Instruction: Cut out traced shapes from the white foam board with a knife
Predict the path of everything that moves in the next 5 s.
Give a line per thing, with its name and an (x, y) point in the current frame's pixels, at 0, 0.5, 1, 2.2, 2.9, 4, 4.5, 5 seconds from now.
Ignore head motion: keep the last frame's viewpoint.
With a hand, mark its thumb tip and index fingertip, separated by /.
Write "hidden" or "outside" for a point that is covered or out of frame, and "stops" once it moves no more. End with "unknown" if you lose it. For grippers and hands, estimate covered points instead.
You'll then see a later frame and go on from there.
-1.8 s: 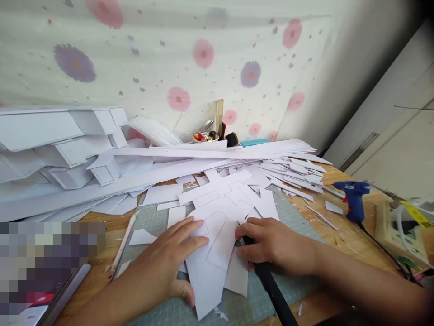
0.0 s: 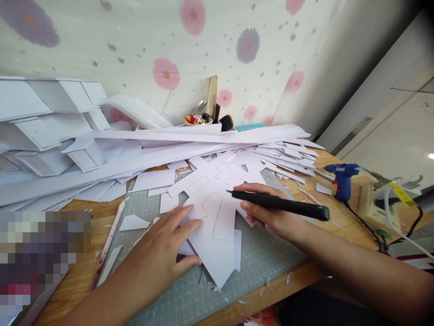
black utility knife: (279, 204) (261, 227) (283, 222) (287, 229) (257, 251) (277, 262) (265, 250) (297, 236)
white foam board with traced shapes: (214, 213) (217, 214) (229, 217) (187, 209) (178, 222) (183, 207) (178, 211) (187, 216)
flat four-sided foam board scrap: (237, 249) (237, 249) (237, 249) (237, 249) hidden (231, 245) (244, 236) hidden
left hand: (195, 255)/(200, 223) (191, 256)/(199, 236) (190, 260)/(211, 237) (200, 256)/(212, 247) (195, 270)/(209, 263) (188, 259)/(196, 241) (194, 264)/(201, 248) (220, 267)/(225, 259)
right hand: (241, 204)/(235, 190) (245, 221)/(237, 202) (268, 210)/(254, 199) (263, 234)/(253, 206) (240, 262)/(228, 226) (251, 261)/(244, 235) (243, 249)/(242, 219) (274, 235)/(264, 213)

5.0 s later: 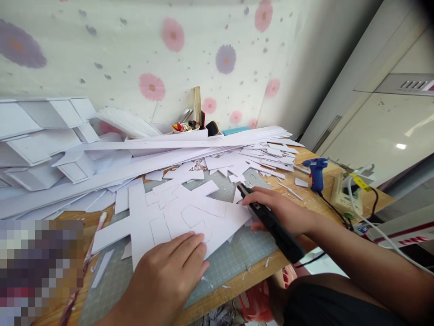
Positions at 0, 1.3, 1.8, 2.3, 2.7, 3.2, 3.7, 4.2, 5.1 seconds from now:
black utility knife: (271, 224) (237, 179) (232, 179) (238, 180) (233, 189) (232, 192) (231, 195) (232, 199) (242, 205)
white foam board with traced shapes: (175, 216) (178, 222) (178, 222) (178, 222) (181, 224) (183, 226) (183, 227) (180, 224) (180, 222)
left hand: (203, 255)/(209, 249) (242, 280)/(242, 247) unknown
right hand: (253, 225)/(245, 207) (210, 188)/(209, 185) (208, 190)/(207, 186) (213, 189)/(210, 183) (208, 199)/(206, 190) (206, 205)/(203, 197) (206, 207)/(202, 200) (209, 210)/(203, 202) (216, 214)/(209, 206)

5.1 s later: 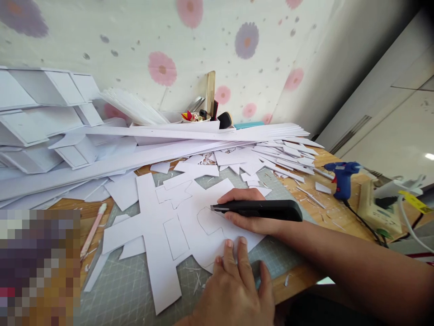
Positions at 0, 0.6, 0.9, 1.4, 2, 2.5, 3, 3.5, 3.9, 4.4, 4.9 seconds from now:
black utility knife: (259, 209) (263, 211) (268, 212) (273, 214) (281, 215) (290, 220) (299, 221) (305, 221) (308, 221) (314, 184) (261, 199)
white foam board with traced shapes: (186, 222) (188, 220) (187, 220) (187, 219) (190, 217) (189, 217) (191, 216) stops
left hand: (255, 277)/(263, 266) (259, 280)/(263, 265) (257, 281)/(261, 264) (257, 282)/(261, 263) (257, 285)/(260, 262) (254, 286)/(259, 260) (253, 287)/(259, 261) (256, 288)/(259, 261) (256, 289)/(259, 261) (250, 282)/(259, 262) (254, 272)/(253, 257)
right hand: (228, 216)/(220, 207) (232, 219)/(223, 209) (235, 221)/(227, 210) (240, 222)/(231, 213) (246, 225)/(237, 216) (252, 228)/(242, 220) (260, 233)/(249, 223) (266, 236)/(253, 226) (270, 238)/(258, 230) (267, 198)/(260, 190) (227, 205)/(223, 193)

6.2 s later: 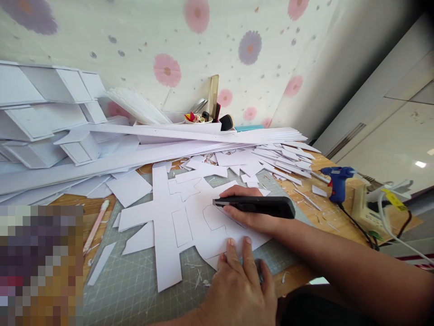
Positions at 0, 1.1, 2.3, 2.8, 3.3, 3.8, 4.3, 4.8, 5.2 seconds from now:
black utility knife: (256, 205) (274, 212) (303, 219) (339, 214) (278, 232) (269, 207) (309, 196) (316, 196) (295, 187)
white foam board with traced shapes: (193, 214) (193, 212) (193, 211) (194, 211) (193, 210) (191, 211) (204, 190) (173, 150) (158, 134)
small foam board offcut: hidden hidden hidden hidden hidden hidden hidden (273, 202) (251, 200)
left hand: (263, 276)/(261, 264) (265, 291)/(262, 262) (250, 285)/(262, 261) (251, 285)/(261, 262) (257, 305)/(258, 259) (253, 318)/(258, 285) (227, 285)/(238, 251) (211, 204)/(192, 164) (189, 196)/(178, 158)
right hand: (226, 209)/(221, 199) (243, 221)/(234, 212) (269, 235)/(258, 229) (301, 238)/(289, 234) (256, 215)/(243, 197) (249, 210)/(247, 189) (273, 191)/(272, 162) (272, 186)/(274, 153) (254, 190)/(250, 161)

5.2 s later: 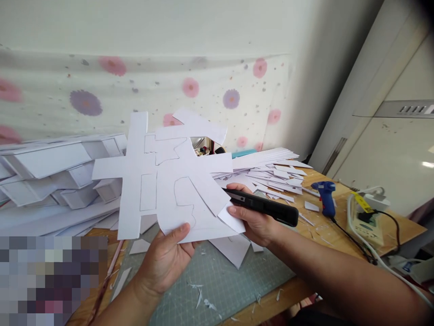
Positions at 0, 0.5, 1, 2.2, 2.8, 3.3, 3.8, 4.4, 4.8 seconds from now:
black utility knife: (262, 206) (255, 208) (268, 193) (232, 218) (224, 221) (221, 224) (233, 215) (237, 219) (241, 221)
white foam board with traced shapes: (166, 179) (161, 179) (149, 177) (178, 187) (182, 189) (182, 190) (169, 183) (165, 182) (168, 180)
small foam board offcut: (232, 219) (227, 219) (245, 191) hidden hidden hidden hidden hidden hidden
left hand: (188, 220)/(181, 192) (186, 223)/(178, 194) (175, 213)/(163, 189) (183, 225)/(180, 196) (187, 230)/(186, 199) (188, 230)/(188, 208) (182, 224)/(183, 196) (185, 221)/(178, 194) (181, 225)/(184, 205)
right hand: (231, 211)/(231, 189) (225, 212)/(227, 192) (246, 187)/(252, 174) (230, 222)/(223, 225) (219, 229)/(221, 233) (216, 233)/(221, 236) (223, 225)/(220, 218) (218, 229)/(221, 226) (225, 225)/(231, 225)

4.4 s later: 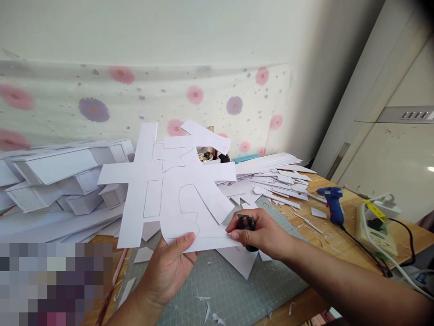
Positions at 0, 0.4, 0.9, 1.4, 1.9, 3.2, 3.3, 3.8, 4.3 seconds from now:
black utility knife: (247, 226) (251, 228) (238, 246) (239, 240) (256, 222) (278, 215) (275, 214) (280, 214) (278, 219)
white foam board with traced shapes: (173, 188) (176, 186) (178, 184) (176, 181) (187, 187) (189, 206) (192, 225) (210, 244) (208, 255)
left hand: (193, 228)/(185, 200) (190, 233)/(192, 212) (188, 237)/(189, 208) (189, 238)/(192, 207) (208, 239)/(206, 209) (202, 236)/(198, 221) (207, 253)/(201, 234) (228, 283)/(224, 288) outside
right hand: (228, 237)/(230, 234) (235, 233)/(240, 232) (227, 247)/(231, 249) (227, 242)/(230, 243) (238, 214)/(240, 215) (261, 208)/(264, 211) (261, 210)/(261, 209) (273, 217)/(265, 196) (277, 199)/(256, 198)

